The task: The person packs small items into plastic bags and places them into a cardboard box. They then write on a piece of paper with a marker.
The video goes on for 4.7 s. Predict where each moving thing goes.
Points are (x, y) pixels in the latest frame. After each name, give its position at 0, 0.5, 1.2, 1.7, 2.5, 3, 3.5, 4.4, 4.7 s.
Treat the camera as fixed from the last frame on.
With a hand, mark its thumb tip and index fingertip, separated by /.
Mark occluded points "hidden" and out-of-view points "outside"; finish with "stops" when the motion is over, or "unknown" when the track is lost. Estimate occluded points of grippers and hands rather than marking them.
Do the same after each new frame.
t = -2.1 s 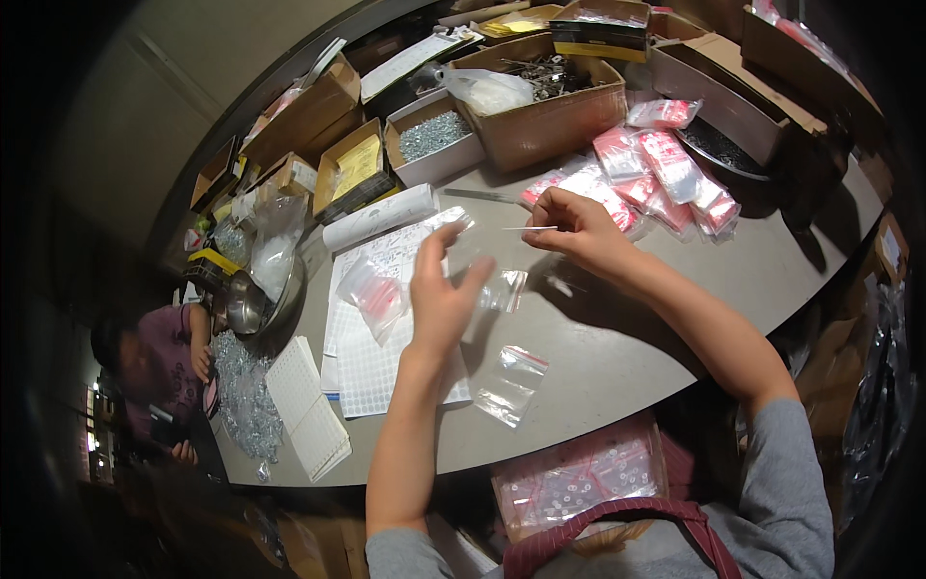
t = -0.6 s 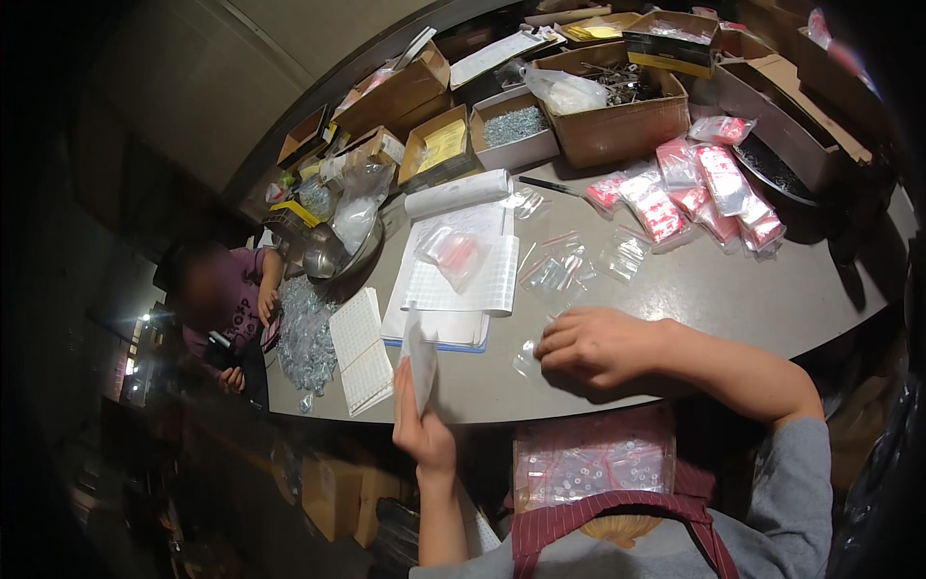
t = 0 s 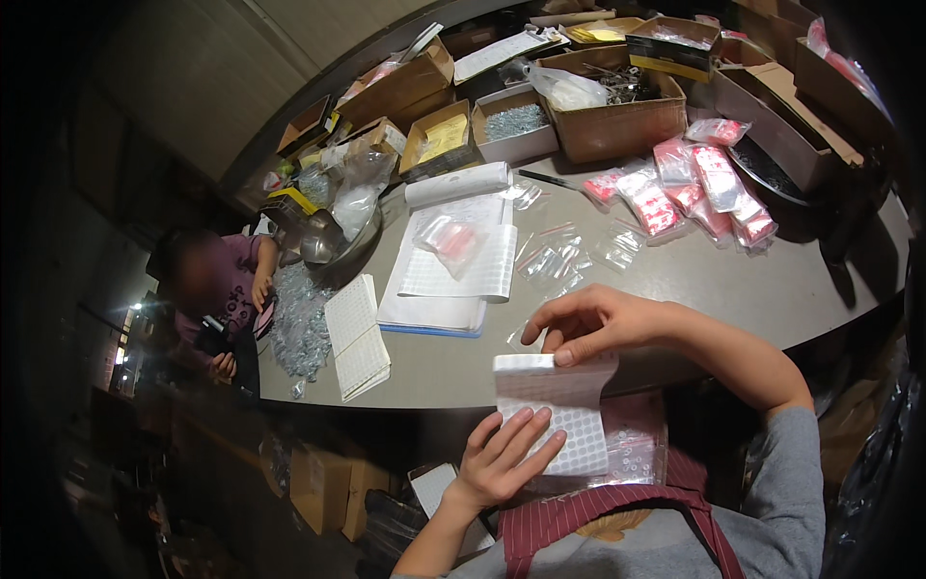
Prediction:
white sheet of round stickers: (553, 411) (565, 403) (555, 355) (672, 230) (681, 204) stops
white sheet of round stickers: (459, 271) (459, 271) (459, 271) (459, 271) (400, 256) (443, 357) (489, 404) (489, 415) (492, 416)
left hand: (541, 442)/(559, 436) (529, 404)/(537, 377) (442, 372)/(422, 355) (553, 342)/(548, 314) (347, 252)/(345, 242) (407, 385)/(400, 354) (499, 423)/(501, 406) (502, 421)/(504, 406) (504, 422)/(508, 407)
right hand: (563, 355)/(532, 343) (560, 371)/(529, 347) (581, 306)/(557, 278) (700, 163)/(673, 134) (623, 220)/(599, 190) (566, 316)/(543, 273) (516, 404)/(505, 383) (521, 401)/(510, 395) (517, 398)/(517, 391)

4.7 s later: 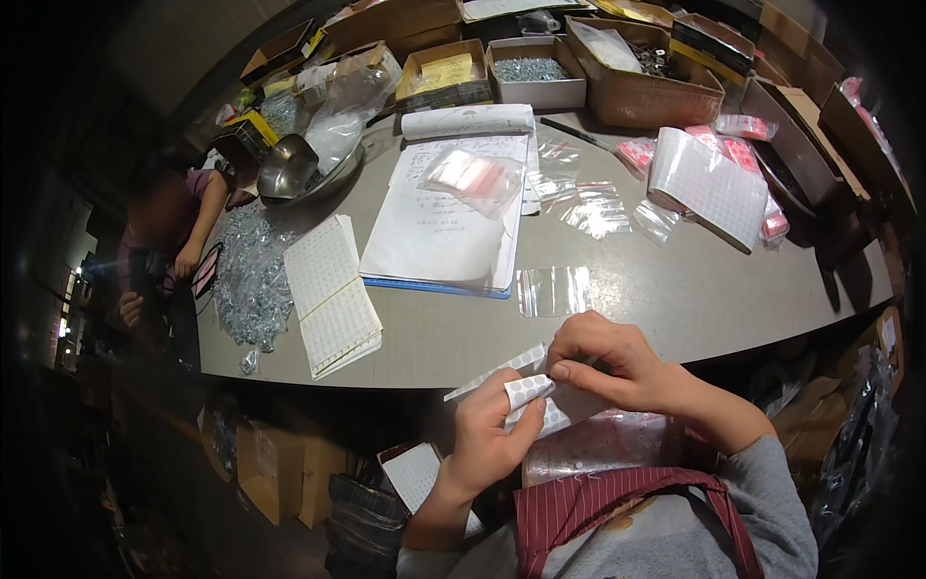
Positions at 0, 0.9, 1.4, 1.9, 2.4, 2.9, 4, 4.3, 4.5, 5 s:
white sheet of round stickers: (530, 397) (550, 410) (583, 393) (617, 367) (622, 354) (613, 345) stops
left hand: (541, 404)/(546, 385) (540, 417)/(544, 392) (573, 401)/(581, 379) (597, 368)/(600, 352) (601, 362)/(607, 346) (583, 349)/(592, 336) (587, 351)/(595, 331) (588, 351)/(594, 332) (589, 350)/(594, 336) (581, 354)/(590, 335)
right hand: (562, 374)/(559, 367) (573, 300)/(559, 288) (625, 369)/(610, 346) (631, 310)/(619, 294) (606, 216)/(603, 209) (636, 315)/(628, 291) (633, 316)/(624, 306) (658, 230)/(660, 222) (654, 219)/(654, 212) (644, 330)/(636, 303)

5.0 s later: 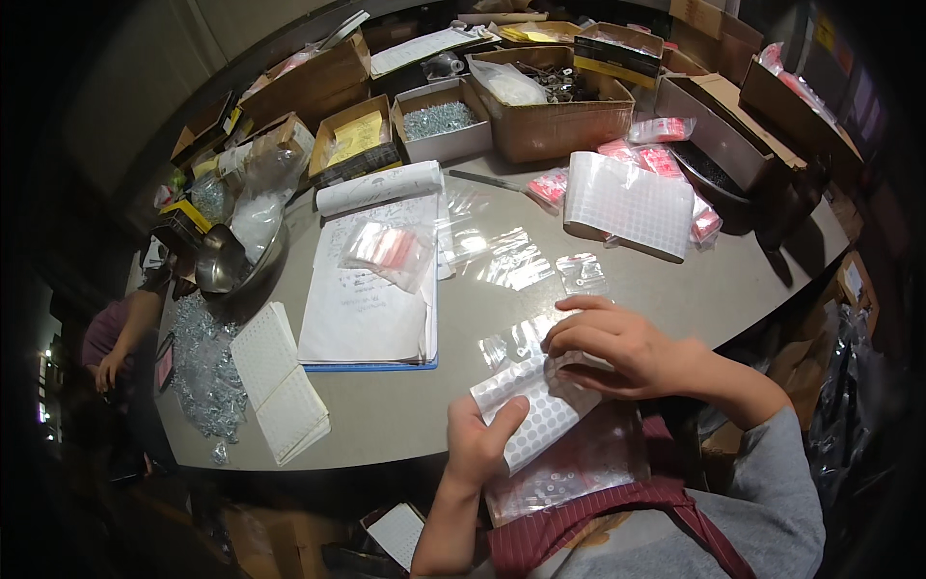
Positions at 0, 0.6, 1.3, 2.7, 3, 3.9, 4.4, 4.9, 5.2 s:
small clear zip bag: (509, 268) (509, 268) (509, 268) (509, 268) (506, 275) (475, 307) stops
right hand: (577, 370)/(562, 348) (560, 373)/(555, 357) (550, 335)/(545, 328) (547, 335)/(537, 323) (506, 301)/(504, 289) (492, 305)/(488, 293) (511, 315)/(491, 300) (562, 370)/(552, 354) (567, 364)/(559, 349)

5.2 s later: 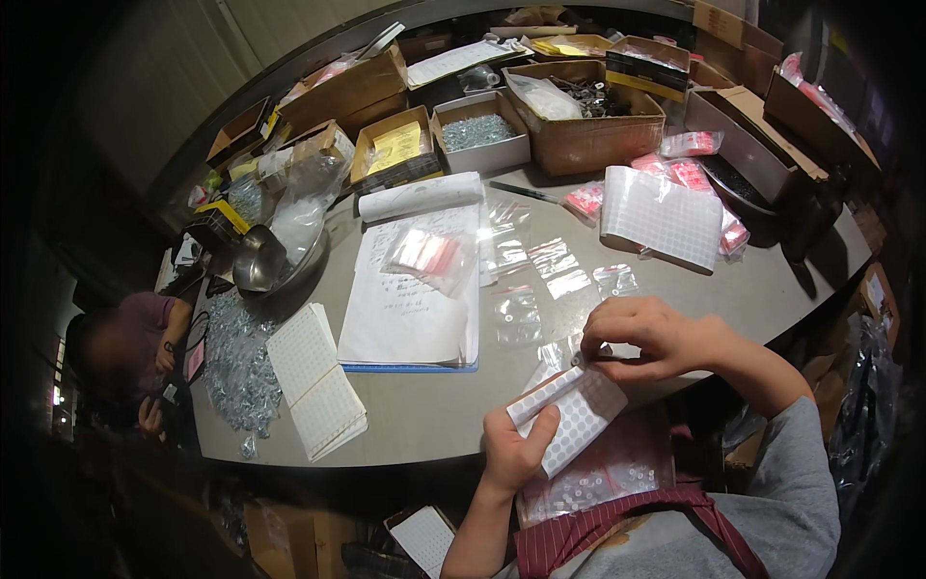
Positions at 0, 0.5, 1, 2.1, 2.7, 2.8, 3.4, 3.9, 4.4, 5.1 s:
left hand: (552, 410)/(556, 397) (553, 409)/(554, 390) (560, 416)/(562, 391) (543, 409)/(545, 384) (553, 408)/(553, 383) (551, 408)/(551, 386) (557, 409)/(557, 371) (553, 408)/(550, 373) (548, 409)/(546, 374) (544, 405)/(544, 379)
right hand: (603, 370)/(595, 355) (532, 239)/(537, 231) (557, 230)/(559, 218) (602, 361)/(593, 345) (568, 297)/(567, 283) (534, 236)/(535, 230) (542, 226)/(544, 223) (530, 223)/(531, 216) (592, 297)/(564, 273) (607, 354)/(598, 341)

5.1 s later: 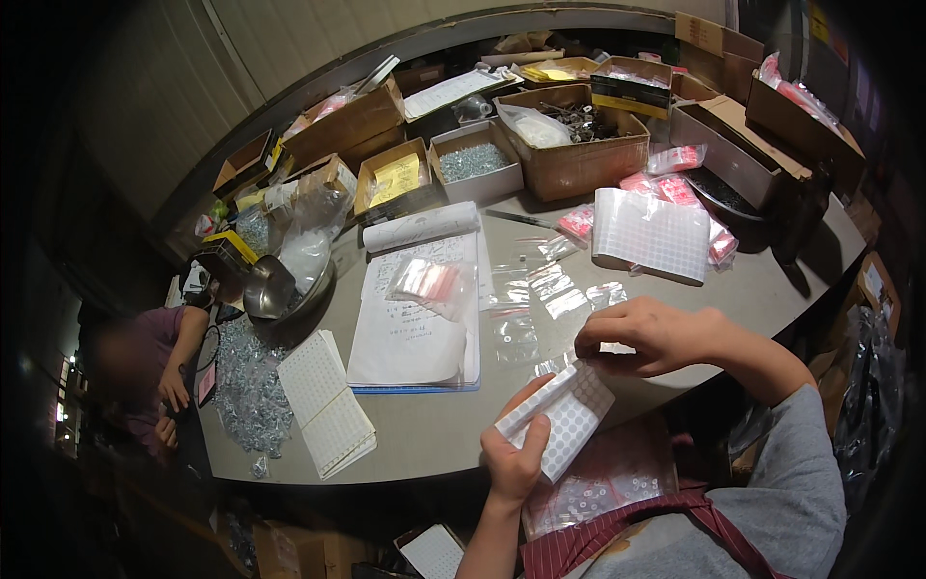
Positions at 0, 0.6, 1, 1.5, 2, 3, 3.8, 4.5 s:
white sheet of round stickers: (651, 233) (651, 233) (651, 233) (651, 233) (651, 233) (651, 233) (651, 233) (690, 244)
white sheet of round stickers: (558, 417) (567, 415) (569, 414) (569, 413) (558, 421) (562, 198) (586, 135) (588, 131)
left hand: (545, 418)/(544, 394) (550, 421)/(548, 394) (553, 423)/(548, 387) (553, 423)/(547, 388) (546, 428)/(538, 392) (426, 409)/(439, 398) (452, 424)/(454, 409) (644, 437)/(574, 363)
right hand: (602, 367)/(592, 355) (549, 303)/(543, 292) (524, 287)/(527, 279) (541, 300)/(531, 292) (582, 389)/(565, 371) (656, 188)/(645, 174) (613, 204)/(603, 148) (736, 211)/(721, 147)

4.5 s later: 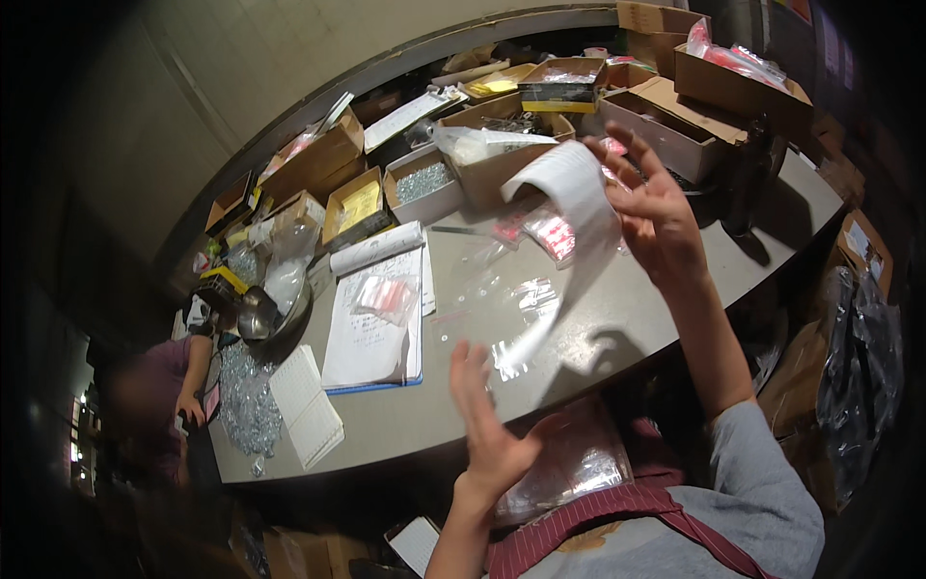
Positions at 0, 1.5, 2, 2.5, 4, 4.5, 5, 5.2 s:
white sheet of round stickers: (572, 232) (502, 439) (504, 444) (523, 436) (533, 425) (535, 417) stops
left hand: (565, 418)/(483, 351) (473, 447)/(472, 428) (487, 436)/(488, 422) (492, 425)/(494, 413) (514, 415)/(515, 403) (515, 406)/(518, 396) stops
right hand: (614, 190)/(607, 131) (525, 423)/(503, 393) (511, 425)/(496, 415) (512, 386)/(504, 380) (536, 400)/(523, 391) (533, 386)/(527, 381) (551, 318)/(549, 309) (564, 300)/(562, 296)

